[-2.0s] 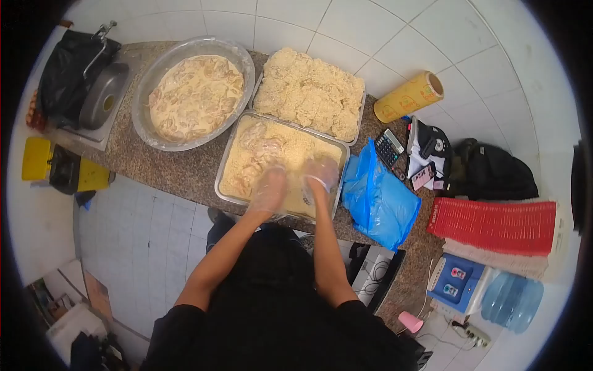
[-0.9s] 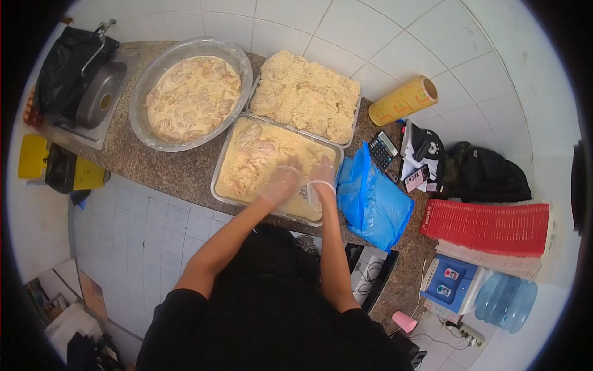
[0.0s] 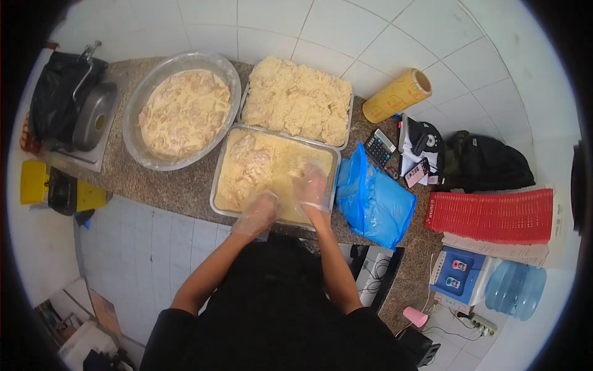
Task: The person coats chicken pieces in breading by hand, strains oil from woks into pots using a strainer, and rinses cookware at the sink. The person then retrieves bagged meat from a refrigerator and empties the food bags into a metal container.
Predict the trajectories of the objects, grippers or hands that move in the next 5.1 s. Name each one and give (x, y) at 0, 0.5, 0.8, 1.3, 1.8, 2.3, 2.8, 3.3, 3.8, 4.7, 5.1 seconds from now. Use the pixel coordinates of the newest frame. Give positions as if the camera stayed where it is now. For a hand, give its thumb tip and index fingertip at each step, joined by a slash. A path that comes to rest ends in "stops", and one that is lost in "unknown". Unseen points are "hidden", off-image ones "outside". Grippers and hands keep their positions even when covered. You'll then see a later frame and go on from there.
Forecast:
chicken piece: (298, 171) (296, 174) (301, 177) (291, 179) (292, 161) (332, 119) (326, 118) (328, 125) stops
chicken piece: (259, 160) (259, 160) (259, 160) (259, 160) (259, 160) (259, 160) (259, 160) (259, 160) (259, 160) (273, 171) (276, 174)
left hand: (281, 203)/(274, 201) (290, 198)/(290, 192) (295, 193)/(292, 182) (287, 201)/(282, 197) (284, 165)/(275, 147) (338, 120)/(326, 122) (291, 179)/(289, 177) (271, 194)/(268, 192) (250, 212)/(248, 212) (269, 205)/(267, 202) (271, 203)/(272, 197)
right hand: (296, 174)/(302, 163) (304, 178)/(309, 173) (314, 167)/(321, 155) (302, 179)/(304, 175) (306, 166)/(299, 155) (334, 114)/(336, 105) (316, 140)/(318, 137) (306, 146)/(313, 136) (287, 196)/(295, 190) (267, 176)/(277, 160) (284, 181)/(284, 175)

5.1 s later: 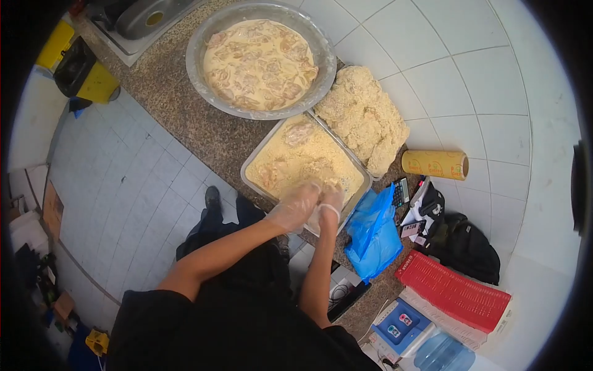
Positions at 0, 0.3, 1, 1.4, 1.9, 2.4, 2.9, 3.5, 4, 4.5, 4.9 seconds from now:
chicken piece: (320, 173) (325, 177) (334, 180) (323, 178) (321, 180) (334, 180) (375, 147) (372, 145) stops
chicken piece: (280, 169) (280, 169) (280, 169) (280, 169) (280, 169) (280, 169) hidden hidden (286, 170) (326, 175) (314, 185)
left hand: (309, 199)/(310, 194) (311, 189)/(319, 170) (302, 201)/(306, 194) (314, 211)/(314, 209) (312, 199)/(317, 185) (325, 185)/(333, 170) (376, 156)/(370, 145) (381, 150)/(387, 135) (276, 170)/(272, 168) (295, 195)/(291, 193) (309, 201)/(311, 195)
right hand: (325, 184)/(324, 178) (332, 176)/(340, 170) (330, 183)/(338, 177) (322, 199)/(329, 192) (325, 177)/(329, 171) (343, 184)/(343, 178) (388, 136)/(390, 128) (338, 182)/(348, 179) (297, 160)/(314, 160) (323, 175)/(338, 167) (321, 183)/(325, 180)

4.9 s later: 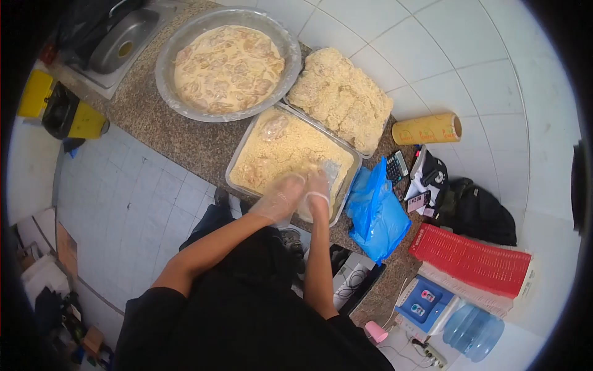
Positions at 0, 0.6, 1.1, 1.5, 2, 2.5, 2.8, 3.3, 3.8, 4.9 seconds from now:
chicken piece: (304, 174) (302, 165) (307, 161) (337, 131) (357, 110) (336, 112) (337, 119) (337, 119) (337, 119) hidden
chicken piece: (253, 173) (253, 173) (253, 173) (253, 173) (253, 173) (253, 173) (253, 173) (262, 175) (297, 152) (308, 160)
left hand: (297, 190)/(299, 183) (288, 184)/(291, 171) (287, 173)/(295, 159) (334, 143)/(332, 130) (354, 108)/(353, 94) (349, 115)/(351, 99) (254, 151)/(251, 155) (251, 174)/(247, 172) (275, 185)/(272, 181) (291, 177)/(298, 155)
right hand: (310, 170)/(315, 167) (303, 162)/(311, 159) (313, 169)/(319, 160) (347, 127)/(352, 116) (371, 109)/(377, 101) (304, 164)/(313, 154) (293, 164)/(305, 152) (273, 163)/(284, 150) (292, 182)/(301, 173) (316, 162)/(323, 159)

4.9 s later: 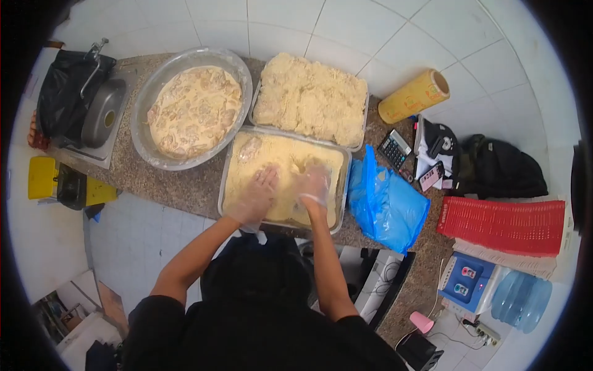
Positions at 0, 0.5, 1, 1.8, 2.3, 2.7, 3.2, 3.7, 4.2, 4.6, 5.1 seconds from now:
chicken piece: (295, 172) (280, 171) (301, 137) (317, 120) (312, 119) (308, 120) (308, 120) (308, 120) (308, 120) (308, 120) hidden
chicken piece: (249, 149) (249, 149) (249, 149) (249, 149) (249, 149) (249, 149) (249, 149) (257, 158) (270, 173) (272, 164) (269, 168)
left hand: (277, 195)/(277, 172) (262, 199)/(261, 183) (293, 152)/(290, 141) (308, 108)/(307, 93) (302, 119)/(303, 105) (266, 178)/(269, 171) (254, 185)/(252, 175) (250, 184)/(247, 178) (257, 200)/(254, 192) (262, 182)/(264, 172) (263, 181)/(263, 172)
right hand: (299, 173)/(307, 167) (284, 171)/(291, 160) (301, 136)/(304, 121) (324, 122)/(337, 103) (318, 121)/(329, 101) (315, 162)/(330, 148) (266, 161)/(274, 156) (258, 167)/(270, 165) (273, 181)/(282, 168) (278, 163)/(286, 155) (280, 160)/(289, 157)

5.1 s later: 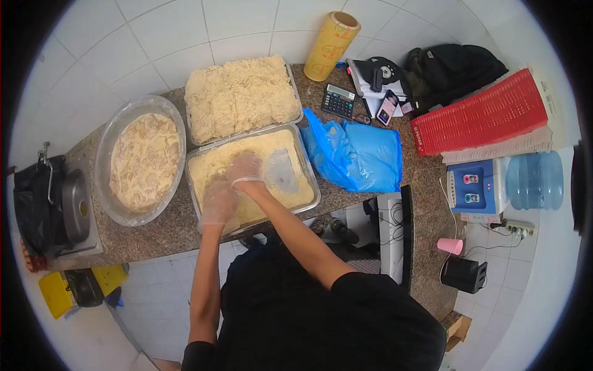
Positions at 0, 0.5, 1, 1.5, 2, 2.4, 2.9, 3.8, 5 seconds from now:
chicken piece: (230, 176) (233, 167) (235, 179) (250, 173) (246, 179) (231, 172) (222, 141) (208, 119) (209, 123)
left hand: (229, 190)/(226, 182) (225, 212)/(217, 206) (227, 199)/(224, 190) (246, 184)/(241, 167) (234, 184)/(220, 166) (215, 202)/(210, 186) (216, 157)/(212, 149) (200, 120)/(198, 116) (258, 218)/(248, 202)
right hand: (234, 164)/(242, 157) (234, 174)/(236, 162) (240, 179)/(242, 167) (252, 168)/(246, 159) (248, 179)/(255, 173) (233, 179)/(240, 169) (222, 138)/(217, 126) (203, 126)/(198, 109) (242, 153)/(241, 156)

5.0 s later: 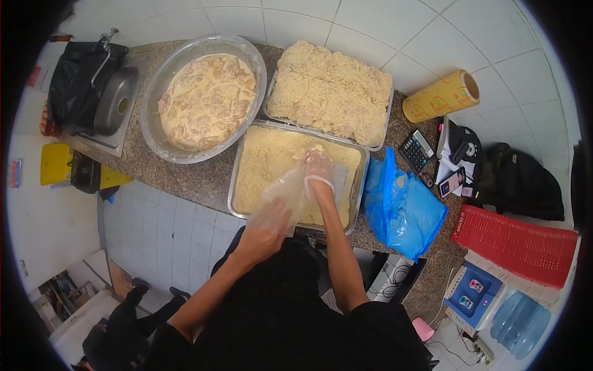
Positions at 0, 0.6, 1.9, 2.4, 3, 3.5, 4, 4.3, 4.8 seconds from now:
left hand: (290, 226)/(290, 206) (274, 164)/(277, 161) (258, 203)/(258, 191) (114, 274)/(116, 271) (156, 310)/(161, 311) (142, 314)/(146, 314) (77, 310)/(78, 309) (90, 299)/(93, 299) (79, 289)/(82, 289)
right hand: (308, 152)/(305, 152) (299, 198)/(295, 190) (295, 160)/(313, 145) (133, 253)/(133, 249) (113, 250)/(114, 244) (90, 279)/(91, 277) (84, 280)/(86, 278) (73, 269)/(74, 267) (60, 270)/(60, 268)

